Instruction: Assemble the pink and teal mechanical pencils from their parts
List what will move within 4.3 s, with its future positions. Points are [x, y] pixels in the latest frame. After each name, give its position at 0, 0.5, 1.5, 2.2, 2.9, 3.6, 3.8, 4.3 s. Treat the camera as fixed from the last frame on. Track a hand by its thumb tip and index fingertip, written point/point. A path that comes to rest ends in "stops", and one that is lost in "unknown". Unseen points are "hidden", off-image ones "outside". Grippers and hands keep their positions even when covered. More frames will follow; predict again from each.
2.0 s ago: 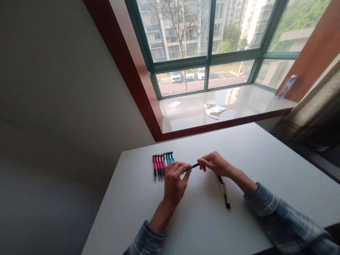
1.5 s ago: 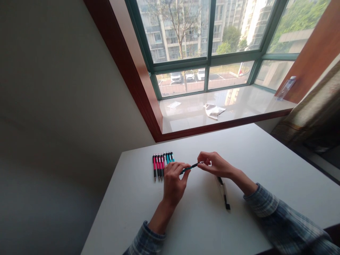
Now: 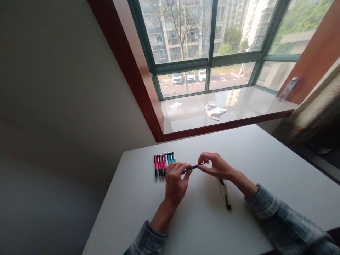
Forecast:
teal mechanical pencil: [191, 168] [189, 167] [182, 168] [179, 164] [170, 170] [175, 166] stops
black pencil grip section: [222, 182] [222, 182] [222, 182] [222, 182] [222, 182] [222, 182] [222, 182] [218, 172]
left hand: [192, 170]/[193, 168] [191, 168]/[190, 164] [171, 160]/[169, 156] [150, 158]/[153, 154] [144, 163]/[148, 159] [165, 168]/[167, 165] [170, 172]/[172, 169] [180, 173]/[180, 171]
right hand: [199, 167]/[200, 167] [198, 165]/[198, 164] [190, 179]/[194, 179] [183, 179]/[181, 173] [176, 182]/[172, 180] [226, 192]/[217, 173] [226, 193]/[215, 173] [220, 183]/[214, 167]

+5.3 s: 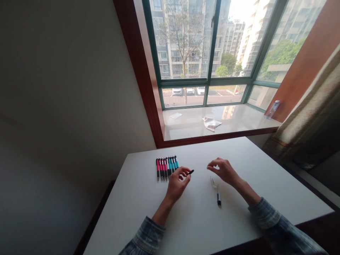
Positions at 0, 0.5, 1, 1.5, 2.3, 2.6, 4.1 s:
right hand: [207, 167]/[207, 169] [197, 168]/[195, 167] [196, 168]/[195, 171] [197, 169]/[198, 172] [197, 171]/[199, 175] [195, 178]/[196, 180] [226, 185]/[222, 186]

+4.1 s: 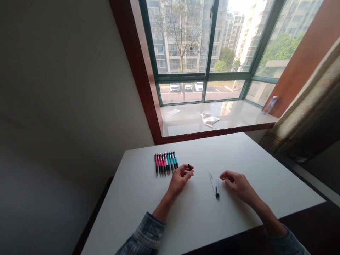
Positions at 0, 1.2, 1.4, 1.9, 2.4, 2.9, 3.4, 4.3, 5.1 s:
clear pencil barrel with black clip: [217, 191] [206, 178] [204, 176] [196, 174] [191, 171] stops
thin refill tube: [212, 184] [212, 184] [212, 184] [212, 184] [212, 184] [212, 184] [212, 184] [208, 176] [195, 156]
right hand: [225, 179]/[221, 181] [213, 170]/[213, 173] [200, 165]/[200, 167] [195, 164]/[196, 166] [215, 153]/[212, 155] [204, 154]/[204, 156] [194, 162]/[191, 160] [215, 181]/[212, 180] [195, 162]/[194, 159]

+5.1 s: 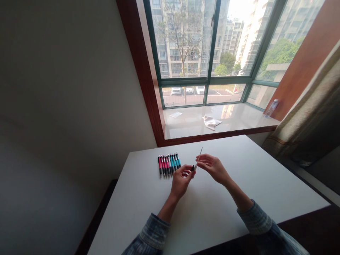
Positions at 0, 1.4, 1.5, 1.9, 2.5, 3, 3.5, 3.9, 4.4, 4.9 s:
black pencil grip section: [193, 168] [196, 168] [196, 169] [197, 168] [197, 168] [199, 165] [210, 149] [210, 151] [207, 153] [204, 160]
clear pencil barrel with black clip: [194, 171] [196, 174] [197, 174] [197, 173] [197, 174] [196, 175] [188, 167] [187, 167] [189, 167] [190, 168]
left hand: [196, 171]/[196, 169] [199, 172]/[198, 173] [199, 172]/[199, 173] [201, 171]/[200, 173] [202, 171]/[201, 171] [201, 172]/[201, 172] [191, 165]/[191, 165] [190, 165]/[190, 164] [192, 166]/[192, 166] [193, 167]/[194, 166]
right hand: [198, 163]/[198, 160] [208, 152]/[208, 153] [208, 152]/[208, 153] [206, 154]/[206, 155] [201, 168]/[199, 166] [201, 164]/[199, 164] [211, 149]/[207, 148] [210, 153]/[208, 151] [207, 155]/[205, 154] [205, 161]/[203, 160]

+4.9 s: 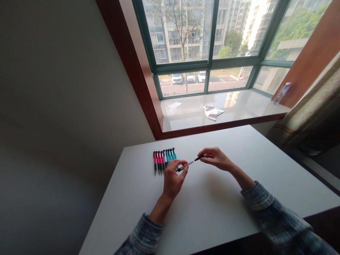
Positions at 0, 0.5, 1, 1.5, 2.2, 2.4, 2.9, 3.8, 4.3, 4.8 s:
black pencil grip section: [199, 157] [197, 159] [196, 159] [197, 161] [197, 161] [197, 161] [198, 162] [197, 161] [194, 164] [183, 163]
clear pencil barrel with black clip: [184, 166] [184, 168] [184, 167] [184, 167] [185, 167] [185, 167] [185, 167] [183, 166] [181, 163] [179, 155]
left hand: [187, 166]/[188, 165] [187, 166]/[189, 165] [187, 166]/[189, 165] [187, 167]/[190, 165] [188, 167]/[191, 165] [188, 167]/[191, 166] [188, 167]/[190, 166] [186, 165]/[188, 163] [182, 164]/[181, 157] [151, 159]/[148, 152]
right hand: [200, 160]/[198, 157] [200, 159]/[198, 155] [200, 158]/[201, 161] [199, 159]/[200, 161] [199, 159]/[202, 163] [199, 159]/[202, 164] [200, 160]/[202, 163] [200, 161]/[198, 159] [201, 167]/[195, 163] [184, 170]/[183, 166]

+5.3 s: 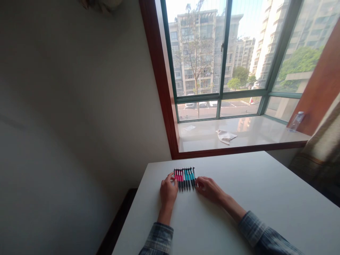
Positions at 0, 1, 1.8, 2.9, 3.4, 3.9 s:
bunch of pink and teal pencils: [184, 178] [171, 177] [212, 168] [251, 170] [250, 171] [252, 173]
left hand: [174, 180]/[174, 173] [162, 181]/[160, 173] [179, 174]/[179, 171] [185, 177]/[186, 173] stops
right hand: [200, 188]/[196, 187] [168, 179]/[175, 173] [207, 171]/[207, 169] [248, 171]/[254, 167] [250, 165]/[255, 162] [268, 173]/[268, 170]

